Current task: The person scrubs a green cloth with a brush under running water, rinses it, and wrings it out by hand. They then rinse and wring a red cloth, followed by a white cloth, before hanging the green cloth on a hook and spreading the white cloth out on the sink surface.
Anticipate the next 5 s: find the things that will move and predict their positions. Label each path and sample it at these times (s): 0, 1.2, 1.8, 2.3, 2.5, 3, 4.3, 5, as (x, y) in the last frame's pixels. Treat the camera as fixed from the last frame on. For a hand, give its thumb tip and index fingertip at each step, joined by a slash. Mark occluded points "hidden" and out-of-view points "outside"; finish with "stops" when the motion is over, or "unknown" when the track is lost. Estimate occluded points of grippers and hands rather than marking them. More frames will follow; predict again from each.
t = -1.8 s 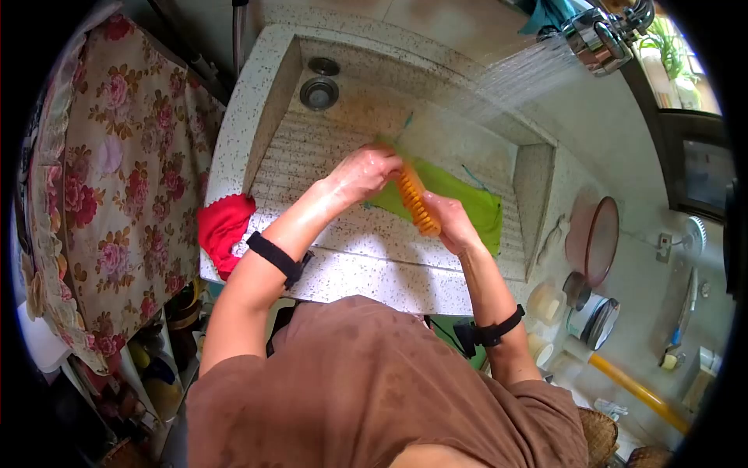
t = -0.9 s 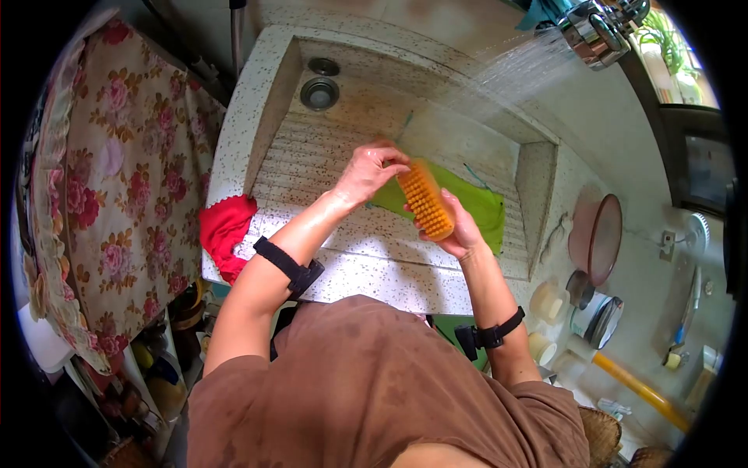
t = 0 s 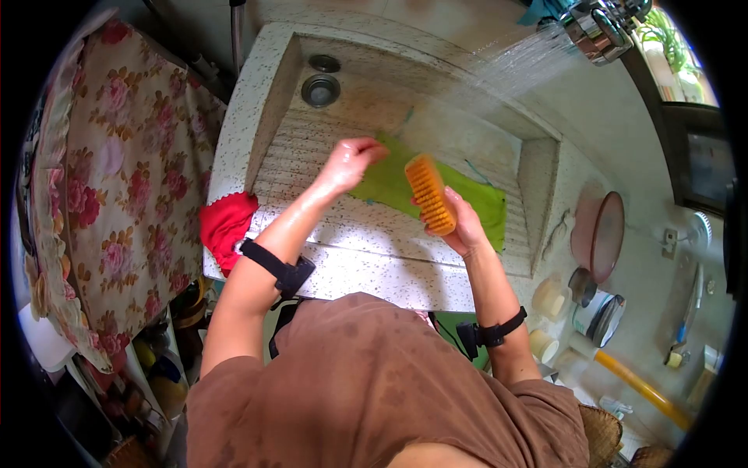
orange scrub brush: (430, 194) (448, 182) (451, 187) (460, 184) (457, 182) (448, 191) (451, 192) (443, 195)
left hand: (382, 152)/(384, 152) (391, 141)/(393, 147) (443, 163)/(442, 159) (341, 115)/(345, 120) (342, 126)/(347, 131) (432, 165)/(428, 153) (392, 163)/(389, 167) (436, 182)/(423, 200)
right hand: (448, 187)/(424, 185) (471, 174)/(441, 169) (468, 180)/(447, 176) (485, 177)/(453, 170) (479, 174)/(447, 169) (467, 180)/(441, 176) (474, 182)/(444, 178) (463, 185)/(437, 183)

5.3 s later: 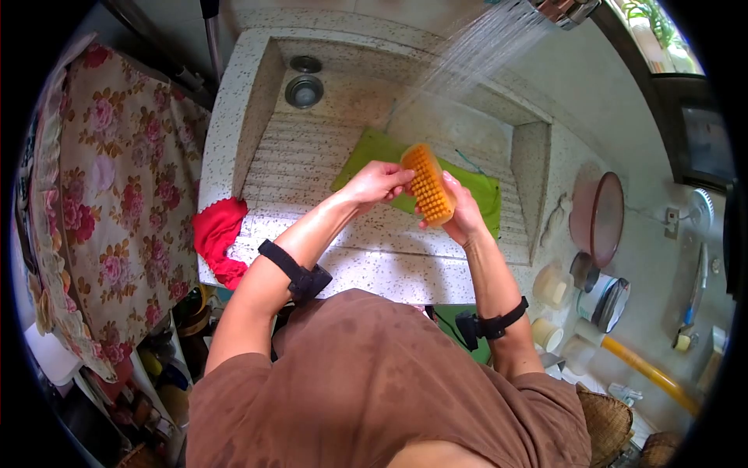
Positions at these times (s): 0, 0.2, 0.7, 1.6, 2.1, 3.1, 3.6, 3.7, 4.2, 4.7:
orange scrub brush: (428, 185) (426, 180) (431, 175) (424, 175) (420, 216) (421, 213) (407, 163) (409, 162) (428, 185) (425, 183)
left hand: (411, 172)/(409, 187) (415, 167)/(412, 177) (361, 121)/(369, 125) (386, 105)/(405, 124) (417, 93)/(405, 100) (396, 124)/(387, 112) (343, 163)/(361, 159) (325, 150)/(365, 144) (367, 114)/(387, 118) (405, 103)/(389, 110)
right hand: (447, 172)/(422, 173) (442, 170)/(419, 170) (450, 165)/(424, 164) (420, 178)/(425, 171) (426, 234)/(424, 215) (427, 229)/(424, 209) (410, 175)/(411, 160) (409, 170)/(410, 162) (429, 194)/(428, 187) (428, 194)/(427, 187)

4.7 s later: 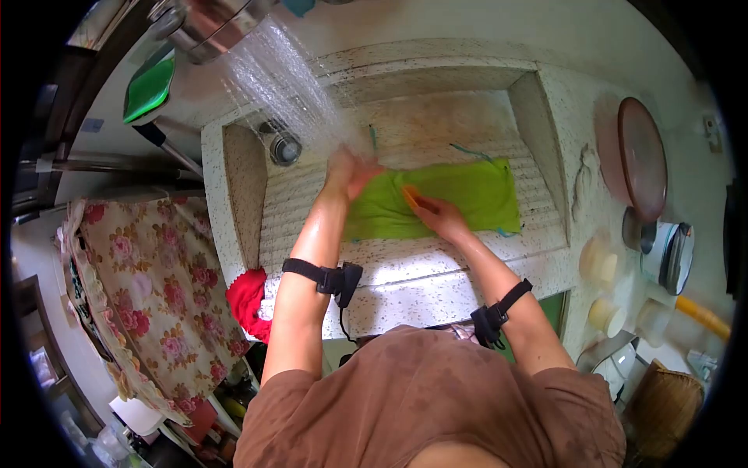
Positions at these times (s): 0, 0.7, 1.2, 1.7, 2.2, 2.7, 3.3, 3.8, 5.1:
orange scrub brush: (413, 200) (412, 198) (408, 186) (396, 192) (405, 191) (382, 163) (372, 190) (374, 193) (376, 230)
green cloth: (432, 197) (432, 197) (432, 197) (432, 197) (432, 197) (403, 205) (416, 209) (424, 207) (424, 207)
left hand: (346, 136)/(347, 144) (309, 138)/(355, 122) (332, 227)/(342, 214) (243, 233)/(280, 202) (354, 251)/(346, 226) (347, 276)/(340, 258) (345, 236)/(343, 233) (309, 223)/(312, 228) (293, 144)/(329, 134)
right hand: (417, 211)/(419, 202) (416, 207)/(417, 199) (407, 189)/(411, 182) (395, 194)/(400, 187) (400, 187)/(407, 182) (383, 173)/(385, 169) (374, 193)/(376, 189) (376, 199)/(377, 191) (385, 243)/(378, 226)

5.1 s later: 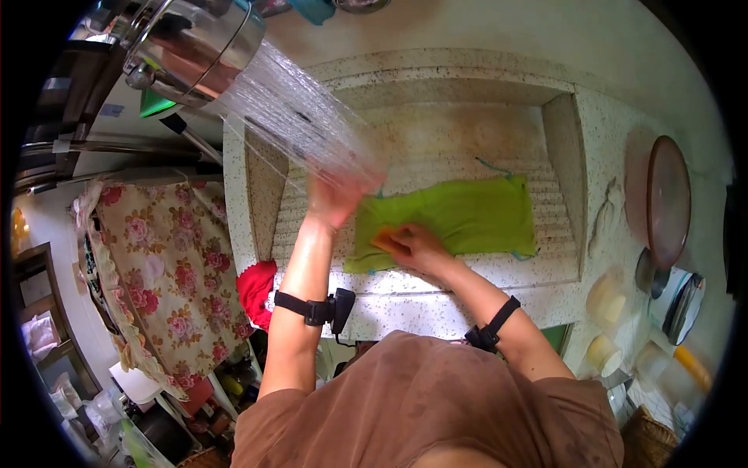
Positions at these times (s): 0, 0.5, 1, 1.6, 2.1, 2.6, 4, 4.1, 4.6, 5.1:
orange scrub brush: (389, 241) (408, 217) (365, 232) (453, 178) (317, 228) (322, 226) (426, 176) (417, 193) (483, 182) (400, 193)
green cloth: (444, 220) (446, 221) (446, 222) (415, 211) (378, 194) (380, 192) (381, 191) (382, 190) (448, 163) (445, 174)
left hand: (311, 151)/(350, 141) (370, 278)/(368, 261) (371, 286)/(365, 266) (352, 218)/(336, 194) (320, 278)/(315, 254) (316, 275)/(312, 254) (316, 269)/(313, 258) (322, 250)/(319, 238) (423, 197)/(405, 173) (370, 245)/(367, 218)
right hand: (396, 255)/(392, 237) (404, 215)/(404, 213) (376, 224)/(375, 213) (448, 183)/(449, 165) (322, 223)/(325, 213) (322, 229)/(322, 215) (416, 191)/(419, 183) (411, 195)/(415, 184) (483, 191)/(484, 168) (396, 199)/(398, 191)

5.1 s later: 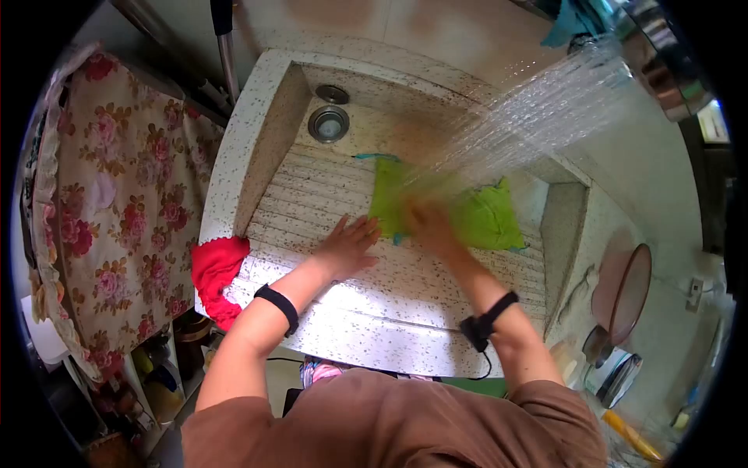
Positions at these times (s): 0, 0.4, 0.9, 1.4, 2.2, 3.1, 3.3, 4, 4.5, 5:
orange scrub brush: (413, 215) (396, 214) (432, 224) (419, 207) (323, 227) (411, 214) (354, 237) (457, 218) (411, 193) (322, 236)
green cloth: (450, 212) (437, 204) (438, 201) (434, 214) (378, 201) (388, 209) (391, 224) (388, 225) (376, 225) (383, 216)
left hand: (375, 259)/(378, 229) (376, 258)/(376, 228) (375, 255)/(375, 229) (363, 254)/(370, 241) (319, 284)/(321, 255) (344, 261)/(338, 228) (343, 305)/(342, 269) (344, 287)/(343, 265) (328, 286)/(326, 260) (327, 284)/(325, 262)
right hand: (408, 220)/(410, 212) (389, 212)/(392, 211) (429, 220)/(435, 220) (414, 210)/(418, 207) (336, 220)/(342, 212) (405, 210)/(416, 205) (347, 241)/(357, 229) (445, 208)/(451, 199) (398, 192)/(404, 200) (335, 222)/(342, 216)

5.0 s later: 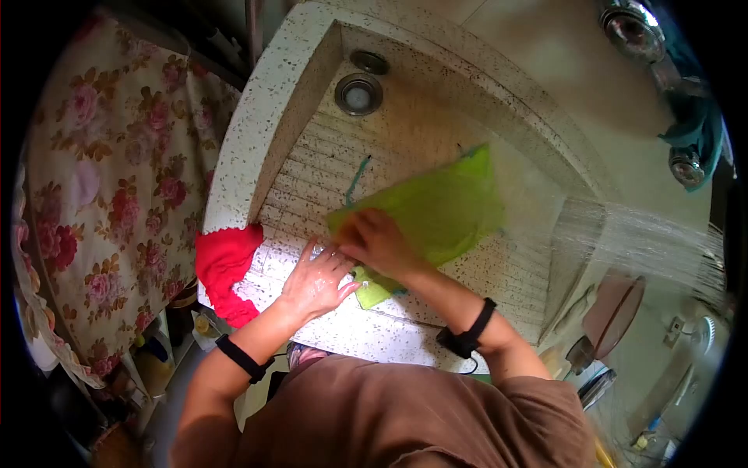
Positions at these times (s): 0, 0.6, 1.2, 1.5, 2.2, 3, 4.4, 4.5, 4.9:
orange scrub brush: (351, 232) (469, 183) (419, 194) (428, 199) (366, 220) (448, 204) (338, 247) (438, 204) (445, 201)
green cloth: (421, 219) (422, 227) (364, 194) (358, 196) (360, 196) (364, 195) (360, 213) (349, 216) (346, 216)
left hand: (354, 286)/(352, 261) (380, 275)/(377, 250) (344, 261)/(337, 211) (339, 266)/(319, 216) unknown
right hand: (368, 219)/(374, 211) (465, 190)/(465, 181) (406, 195)/(408, 195) (423, 194)/(422, 199) (388, 201)/(393, 206) (428, 205)/(432, 200) (372, 229)/(379, 226) (414, 207)/(419, 204) (419, 202)/(423, 207)

